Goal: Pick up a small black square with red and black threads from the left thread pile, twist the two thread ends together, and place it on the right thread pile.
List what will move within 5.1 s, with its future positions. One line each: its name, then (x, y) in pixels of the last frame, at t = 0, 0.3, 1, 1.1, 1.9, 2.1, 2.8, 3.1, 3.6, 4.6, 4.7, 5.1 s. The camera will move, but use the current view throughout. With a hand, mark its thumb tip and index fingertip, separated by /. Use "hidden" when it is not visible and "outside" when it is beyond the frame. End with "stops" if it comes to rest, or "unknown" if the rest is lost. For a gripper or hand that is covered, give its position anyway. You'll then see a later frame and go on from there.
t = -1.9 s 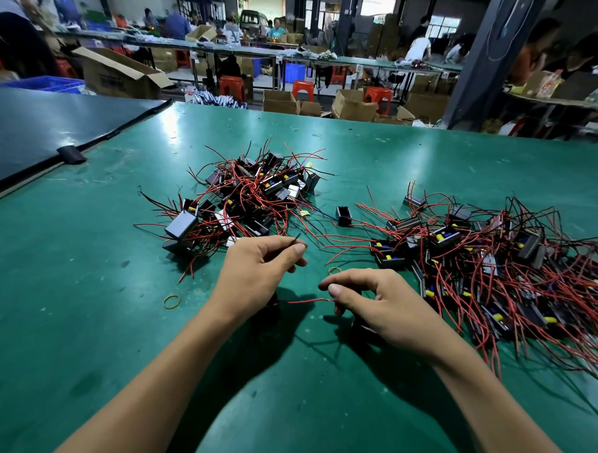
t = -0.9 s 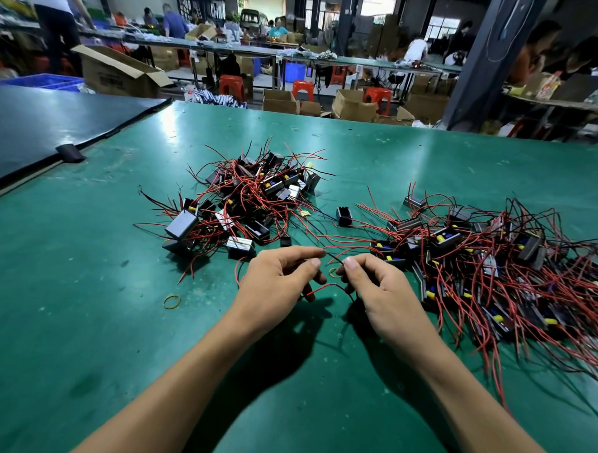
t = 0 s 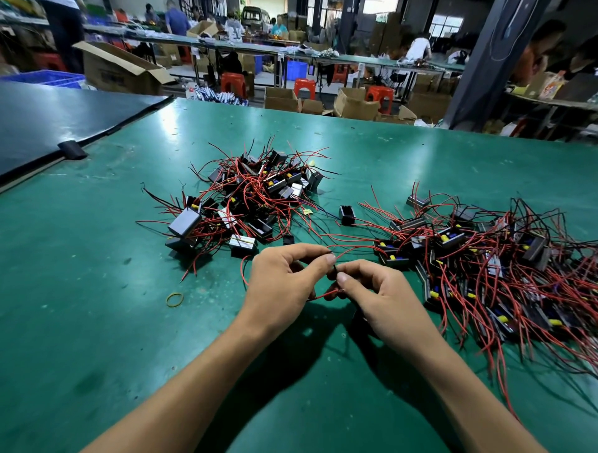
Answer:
small black module with red and black wires: (301, 269) (301, 271) (302, 278) (301, 278) (305, 279) (301, 277) (302, 280) (306, 282) (301, 279) (302, 281) (303, 280) (367, 272)
small black module with red and black wires: (362, 318) hidden hidden hidden hidden hidden hidden hidden hidden hidden hidden (426, 316)
left hand: (331, 258)/(332, 257) (332, 264)/(337, 267) (335, 270)/(340, 269) (337, 271)/(341, 267) (336, 274)/(341, 268) (335, 271)/(339, 268) (334, 279)/(340, 280) (335, 276)/(343, 275) (333, 280)/(340, 280) (334, 276)/(337, 277) (335, 276)/(340, 274) (321, 269)/(321, 252)
right hand: (338, 274)/(329, 274) (342, 263)/(341, 249) (338, 264)/(339, 268) (338, 265)/(340, 270) (343, 260)/(346, 282) (341, 265)/(340, 268) (338, 273)/(338, 275) (340, 269)/(346, 286) (341, 281)/(340, 271) (340, 278)/(342, 276) (342, 271)/(344, 277) (436, 231)/(430, 238)

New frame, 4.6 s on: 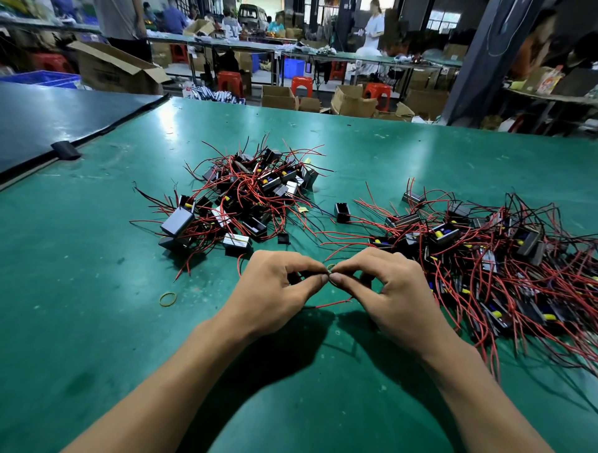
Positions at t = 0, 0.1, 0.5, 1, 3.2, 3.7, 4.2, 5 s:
small black module with red and black wires: (293, 278) (295, 278) (360, 269) hidden hidden hidden hidden hidden
small black module with red and black wires: hidden hidden (420, 312) (406, 311) stops
small black module with red and black wires: hidden hidden hidden hidden (274, 235) (261, 238) (243, 242) (263, 247)
small black module with red and black wires: hidden hidden hidden hidden hidden hidden (271, 200) (350, 210)
left hand: (326, 274)/(329, 274) (327, 274)/(331, 271) (314, 266)/(313, 250) (286, 262)/(285, 259) (293, 231)/(278, 231) (279, 223)/(266, 224) (253, 229)/(251, 231) (252, 241)/(257, 235)
right hand: (331, 275)/(334, 274) (333, 269)/(335, 275) (428, 227)/(422, 234) (334, 266)/(331, 252) unknown

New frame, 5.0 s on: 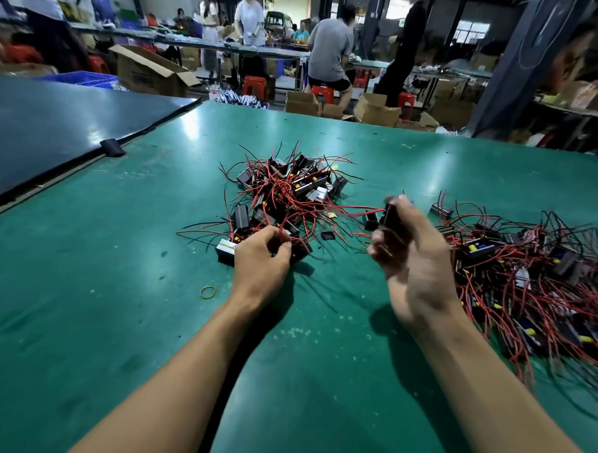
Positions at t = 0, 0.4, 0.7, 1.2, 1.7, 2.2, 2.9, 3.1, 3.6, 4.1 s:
small black module with red and black wires: (299, 250) (325, 275) (328, 291) (296, 265) (347, 275) (369, 268) (359, 271) (364, 273) (331, 285) (310, 274)
small black module with red and black wires: (393, 220) (366, 291) (374, 297) (374, 307) (338, 312) (352, 311) (359, 304) (360, 309) (359, 302) (364, 298)
left hand: (289, 244)/(294, 239) (323, 272)/(322, 258) (326, 278)/(321, 277) (290, 240)/(292, 246) (342, 253)/(333, 260) (341, 251)/(333, 256) (310, 236)/(292, 215) (342, 242)/(355, 202) (341, 280)/(348, 257) (330, 273)/(330, 279)
right hand: (383, 209)/(377, 212) (345, 285)/(354, 269) (367, 284)/(377, 258) (376, 273)/(368, 271) (335, 282)/(339, 265) (367, 261)/(359, 266) (357, 269)/(354, 261) (350, 275)/(350, 256) (351, 285)/(356, 260) (367, 276)/(374, 277)

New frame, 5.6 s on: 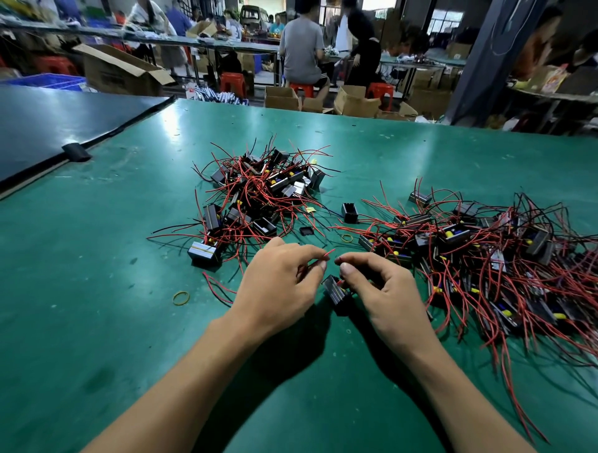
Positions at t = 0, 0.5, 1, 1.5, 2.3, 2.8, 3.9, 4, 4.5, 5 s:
left hand: (324, 259)/(330, 251) (324, 259)/(330, 245) (323, 258)/(332, 254) (332, 259)/(333, 258) (327, 260)/(330, 257) (329, 261)/(333, 257) (336, 273)/(337, 274) (335, 274)/(338, 275) (329, 270)/(329, 272) (331, 273)/(331, 274)
right hand: (342, 267)/(337, 262) (340, 268)/(335, 255) (335, 266)/(342, 261) (335, 267)/(345, 260) (337, 270)/(334, 260) (334, 269)/(338, 257) (339, 268)/(341, 280) (339, 269)/(340, 279) (338, 279)/(339, 265) (339, 272)/(338, 271)

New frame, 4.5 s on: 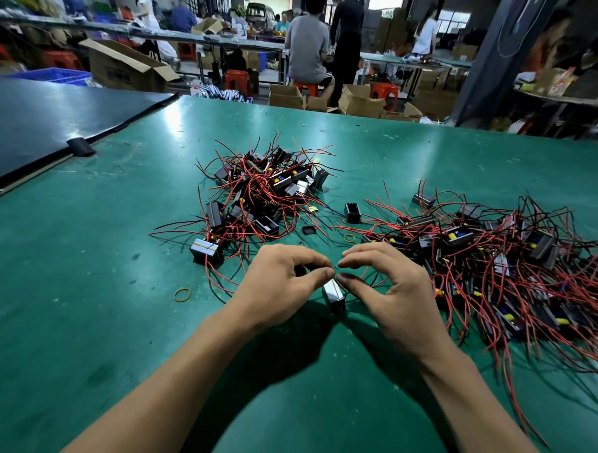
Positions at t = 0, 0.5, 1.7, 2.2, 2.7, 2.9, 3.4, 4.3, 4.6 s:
small black module with red and black wires: hidden hidden hidden hidden hidden hidden hidden (281, 296) (292, 288)
left hand: (331, 269)/(332, 271) (333, 273)/(333, 273) (338, 270)/(339, 269) (332, 271)/(334, 269) (335, 268)/(336, 268) (337, 271)/(335, 269) (314, 266)/(319, 267) (311, 245)/(314, 247) (318, 246)/(323, 237)
right hand: (340, 278)/(342, 265) (342, 272)/(341, 270) (341, 265)/(343, 279) (343, 268)/(349, 262) (342, 268)/(342, 271) (341, 269)/(339, 272) (352, 276)/(359, 257) (351, 263)/(358, 261) (342, 263)/(345, 260)

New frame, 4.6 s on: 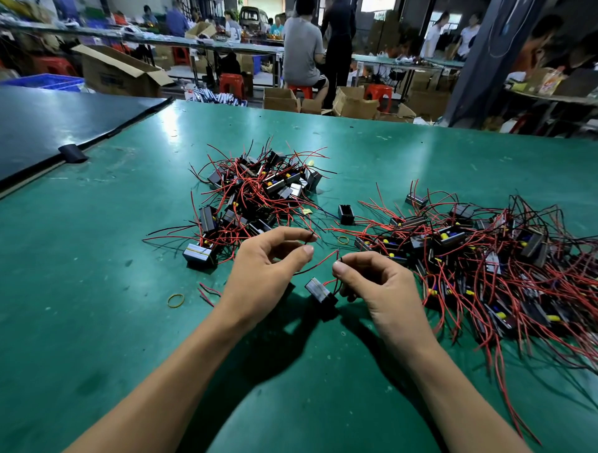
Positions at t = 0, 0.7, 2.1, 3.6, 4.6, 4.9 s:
small black module with red and black wires: (320, 292) (314, 295) (301, 282) (298, 277) stops
left hand: (310, 249)/(315, 240) (323, 261)/(329, 252) (330, 271)/(329, 274) (330, 278)/(328, 275) (321, 273)/(320, 274) (326, 274)/(324, 274)
right hand: (334, 265)/(337, 262) (330, 270)/(327, 269) (329, 273)/(333, 275) (329, 283)/(329, 274) (326, 279)/(326, 278) (328, 280)/(330, 275)

